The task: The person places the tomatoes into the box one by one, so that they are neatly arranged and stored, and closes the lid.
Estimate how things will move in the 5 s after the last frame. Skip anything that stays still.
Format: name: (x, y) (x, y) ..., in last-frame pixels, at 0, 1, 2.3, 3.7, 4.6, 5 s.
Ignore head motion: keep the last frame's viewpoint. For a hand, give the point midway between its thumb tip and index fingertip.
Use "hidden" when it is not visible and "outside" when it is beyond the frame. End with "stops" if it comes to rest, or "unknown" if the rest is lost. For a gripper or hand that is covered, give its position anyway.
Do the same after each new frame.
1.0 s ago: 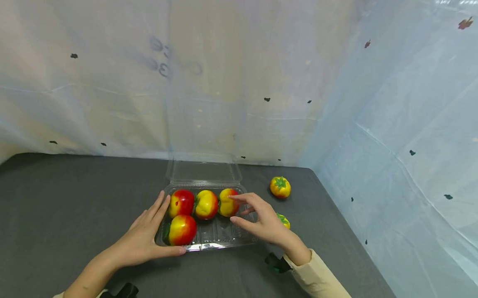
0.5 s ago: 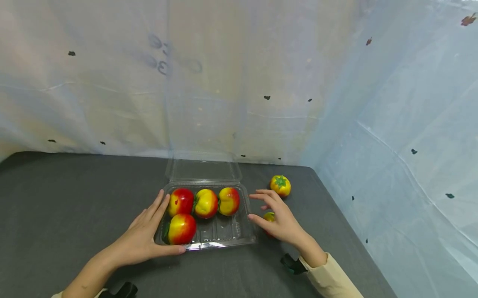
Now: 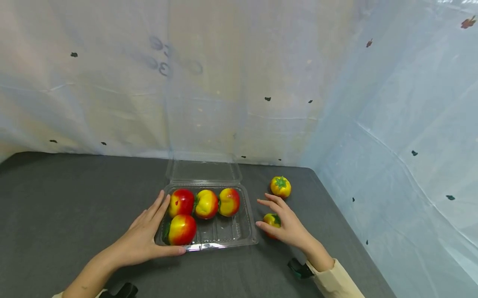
red and yellow tomato with green stem: (273, 224) (275, 225) (275, 214) (245, 206) (224, 216) (219, 222)
right hand: (254, 213) (265, 223) (267, 217) (236, 209) (219, 218) (218, 224)

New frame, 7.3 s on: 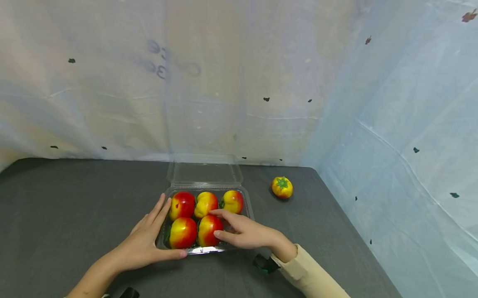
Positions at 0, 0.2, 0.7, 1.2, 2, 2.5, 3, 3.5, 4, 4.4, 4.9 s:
right hand: (207, 225) (212, 225) (226, 219) (236, 211) (250, 199) (261, 190) (268, 187) (268, 190) (272, 188) (274, 183) (278, 184)

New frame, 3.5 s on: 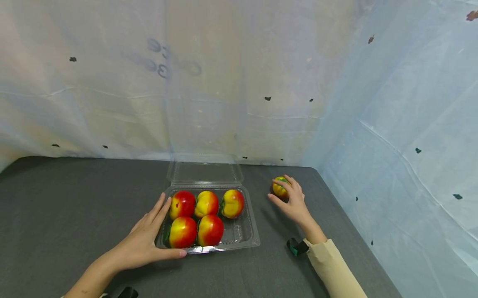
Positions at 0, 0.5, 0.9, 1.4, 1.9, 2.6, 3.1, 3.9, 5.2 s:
red and yellow tomato with green stem: (282, 187) (282, 188) (282, 188) (283, 187) (281, 187) (273, 186) (270, 183) (259, 191) (244, 212)
right hand: (269, 190) (272, 188) (275, 183) (279, 184) (279, 186) (270, 185) (267, 182) (258, 189) (244, 208)

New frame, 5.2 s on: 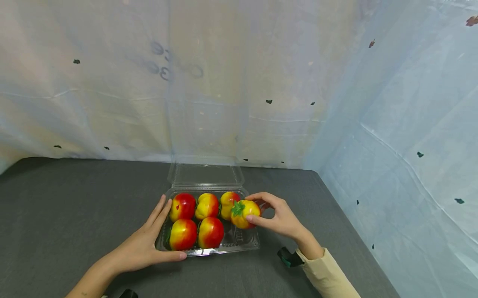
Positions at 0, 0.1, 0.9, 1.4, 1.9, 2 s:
red and yellow tomato with green stem: (245, 214) (244, 216) (238, 226) (236, 232) stops
right hand: (244, 211) (243, 211) (234, 223) (235, 216) (241, 185) (240, 184)

